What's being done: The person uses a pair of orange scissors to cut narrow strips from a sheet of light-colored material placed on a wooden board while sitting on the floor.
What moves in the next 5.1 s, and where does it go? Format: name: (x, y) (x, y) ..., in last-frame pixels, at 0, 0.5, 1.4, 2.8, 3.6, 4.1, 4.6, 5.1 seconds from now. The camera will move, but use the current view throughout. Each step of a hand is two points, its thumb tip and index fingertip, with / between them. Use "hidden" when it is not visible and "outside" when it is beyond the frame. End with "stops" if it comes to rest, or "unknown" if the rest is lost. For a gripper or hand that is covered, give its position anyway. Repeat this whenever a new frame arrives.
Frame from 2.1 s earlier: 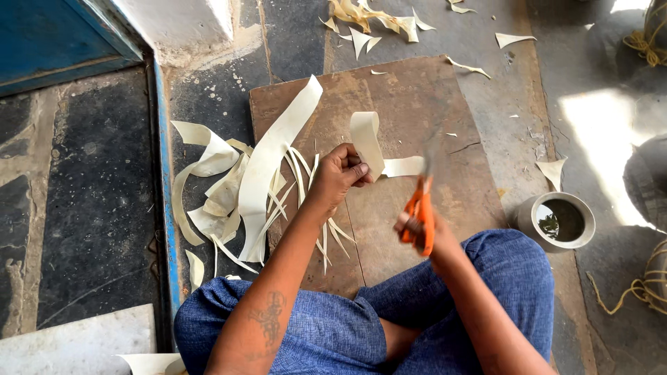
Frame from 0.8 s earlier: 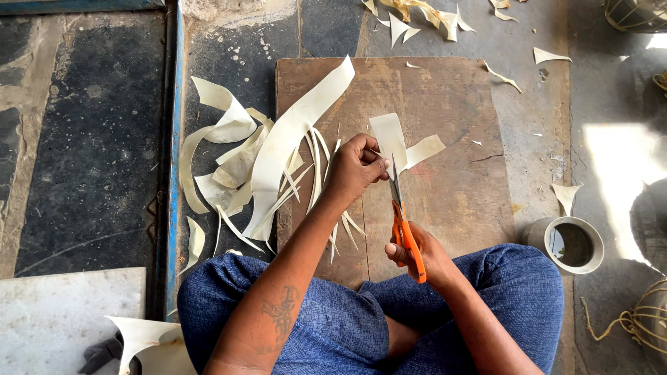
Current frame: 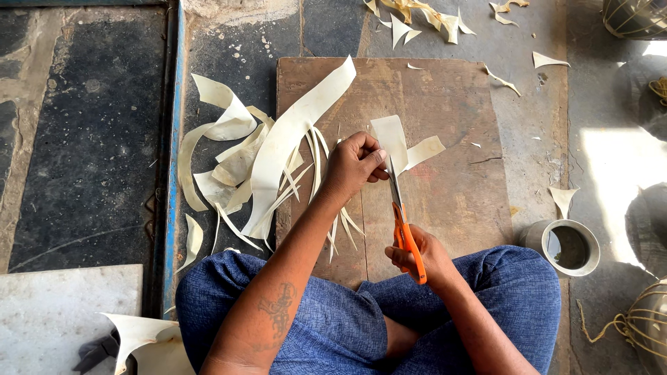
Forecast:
wide cream strip of material: (393, 146) (400, 146) (405, 158) (414, 165) (404, 153) (405, 157) stops
left hand: (384, 151)/(381, 153) (390, 159)/(387, 163) (392, 158)/(389, 164) (400, 168)/(394, 168) (394, 164)/(389, 161) (396, 167)/(392, 168) stops

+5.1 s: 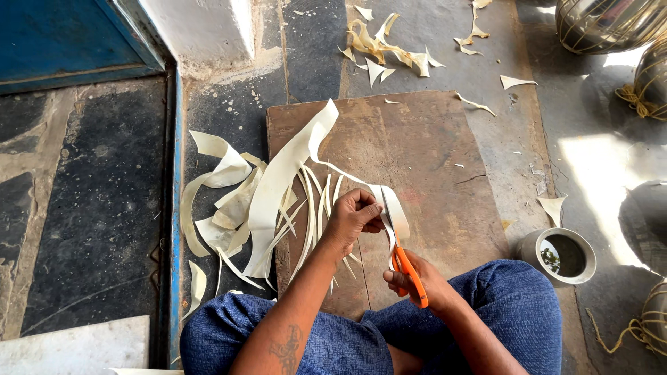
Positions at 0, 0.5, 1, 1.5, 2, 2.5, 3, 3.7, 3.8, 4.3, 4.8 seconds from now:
wide cream strip of material: (386, 195) (376, 184) (366, 169) (364, 168) (368, 169) (369, 173) (369, 177) (381, 186) (381, 187) (385, 193) (383, 201)
left hand: (379, 204)/(375, 205) (377, 204)/(374, 206) (371, 198)/(369, 201) (367, 195)/(365, 200) (365, 191)/(365, 198) (365, 194)/(365, 201) (363, 194)/(363, 201) (371, 202)/(369, 208) stops
right hand: (383, 273)/(393, 273) (381, 272)/(388, 272) (378, 274)/(385, 272) (375, 277)/(387, 277) (376, 277)/(385, 277) (377, 279)/(385, 278) (374, 279)/(385, 280) (375, 273)/(382, 273) (375, 273)/(381, 272) (376, 276)/(380, 269) (382, 287)/(382, 277)

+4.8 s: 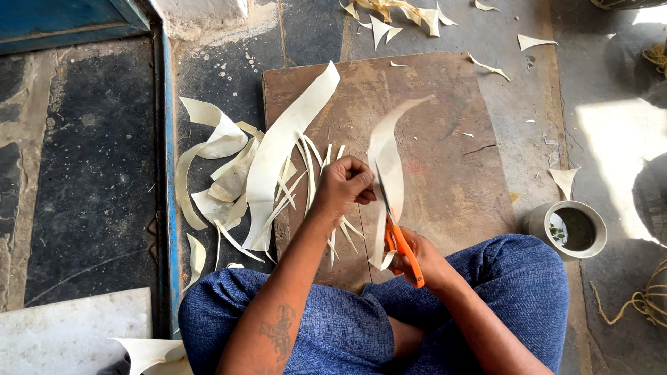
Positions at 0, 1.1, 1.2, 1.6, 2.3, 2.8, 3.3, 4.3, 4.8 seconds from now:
orange-handled scissors: (393, 224) (391, 223) (395, 226) (391, 222) (394, 223) (393, 225) (396, 227) (397, 218) (416, 219)
wide cream strip of material: (389, 170) (388, 177) (391, 177) (390, 177) (395, 185) (391, 186) (392, 193) (360, 211) (360, 211)
narrow cream strip of material: hidden hidden hidden hidden hidden hidden hidden (337, 284) (163, 155)
left hand: (372, 172)/(369, 175) (368, 169)/(367, 173) (371, 172)/(370, 176) (370, 168)/(367, 173) (374, 171)/(373, 178) (373, 173)/(371, 179) (376, 178)/(373, 182) (346, 152)/(344, 156) (50, 159)/(53, 162)
right hand: (386, 259)/(386, 249) (390, 261)/(386, 248) (387, 259)/(387, 247) (393, 263)/(388, 249) (385, 258)/(389, 244) (390, 260)/(389, 248) (383, 257)/(388, 245) (389, 249)/(390, 244) (400, 247)/(421, 239)

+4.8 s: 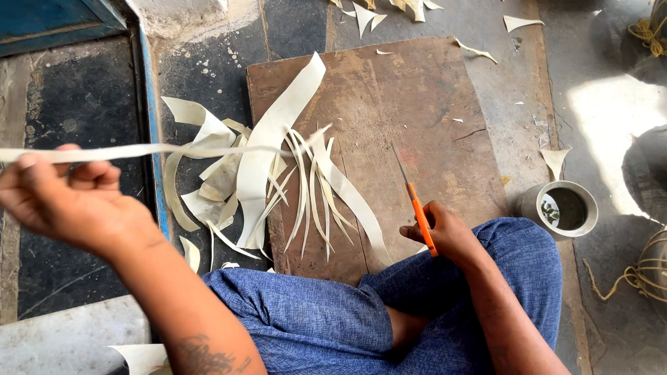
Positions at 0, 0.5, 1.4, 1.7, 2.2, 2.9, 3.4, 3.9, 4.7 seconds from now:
orange-handled scissors: (416, 203) (383, 212) (440, 173) (483, 153) (500, 133) (389, 206) stops
wide cream strip of material: (352, 200) (352, 200) (413, 162) (434, 163) (464, 144) (362, 137) (361, 139) (362, 138) (366, 143)
narrow cream strip of material: (156, 149) (253, 178) (331, 191) (344, 175) (344, 175) hidden hidden hidden hidden
left hand: (37, 158)/(41, 161) (169, 119)/(168, 125) (269, 135)/(248, 120) (421, 242)/(418, 209) (424, 222)/(422, 221) (362, 148)/(359, 154) (365, 151)/(359, 155) (365, 151)/(359, 153) (361, 146)/(359, 151)
right hand: (401, 232)/(422, 222) (384, 240)/(398, 231) (415, 198)/(424, 189) (453, 180)/(450, 174) (462, 153)/(468, 150) (378, 238)/(389, 228) (376, 238)/(388, 232) (377, 237)/(390, 233) (378, 237)/(393, 236)

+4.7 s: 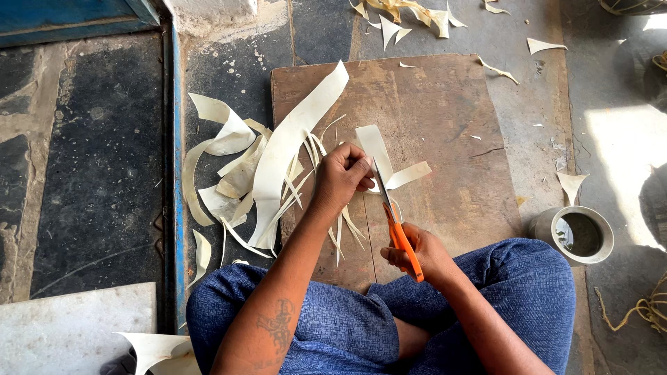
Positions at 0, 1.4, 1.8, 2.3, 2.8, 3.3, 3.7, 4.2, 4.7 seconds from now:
wide cream strip of material: (377, 156) (390, 169) (393, 168) (392, 163) (383, 155) (370, 141) (373, 129) stops
left hand: (370, 159)/(369, 164) (376, 168)/(373, 170) (381, 168)/(375, 170) (381, 167)/(377, 168) (378, 161)/(373, 163) (375, 158)/(372, 161) (382, 165)/(379, 166) stops

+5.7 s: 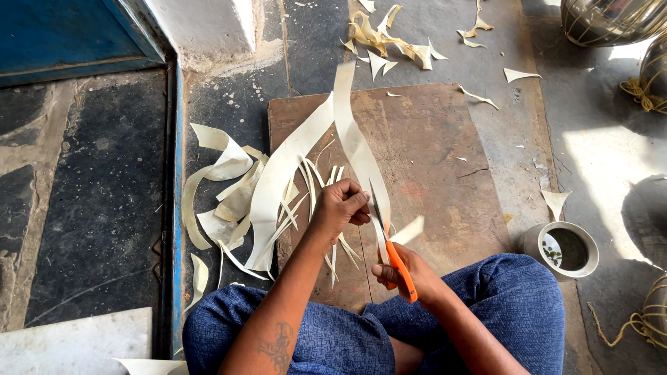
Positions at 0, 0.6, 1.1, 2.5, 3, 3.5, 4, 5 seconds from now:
wide cream strip of material: (365, 167) (367, 169) (361, 170) (379, 186) (369, 185) (384, 186) (381, 189) (386, 201)
left hand: (365, 192)/(362, 199) (365, 194)/(364, 200) (354, 181)/(351, 186) (366, 191)/(362, 195) (358, 189)/(356, 190) (370, 185)/(368, 186) (368, 190)/(365, 193) (370, 193)/(369, 197)

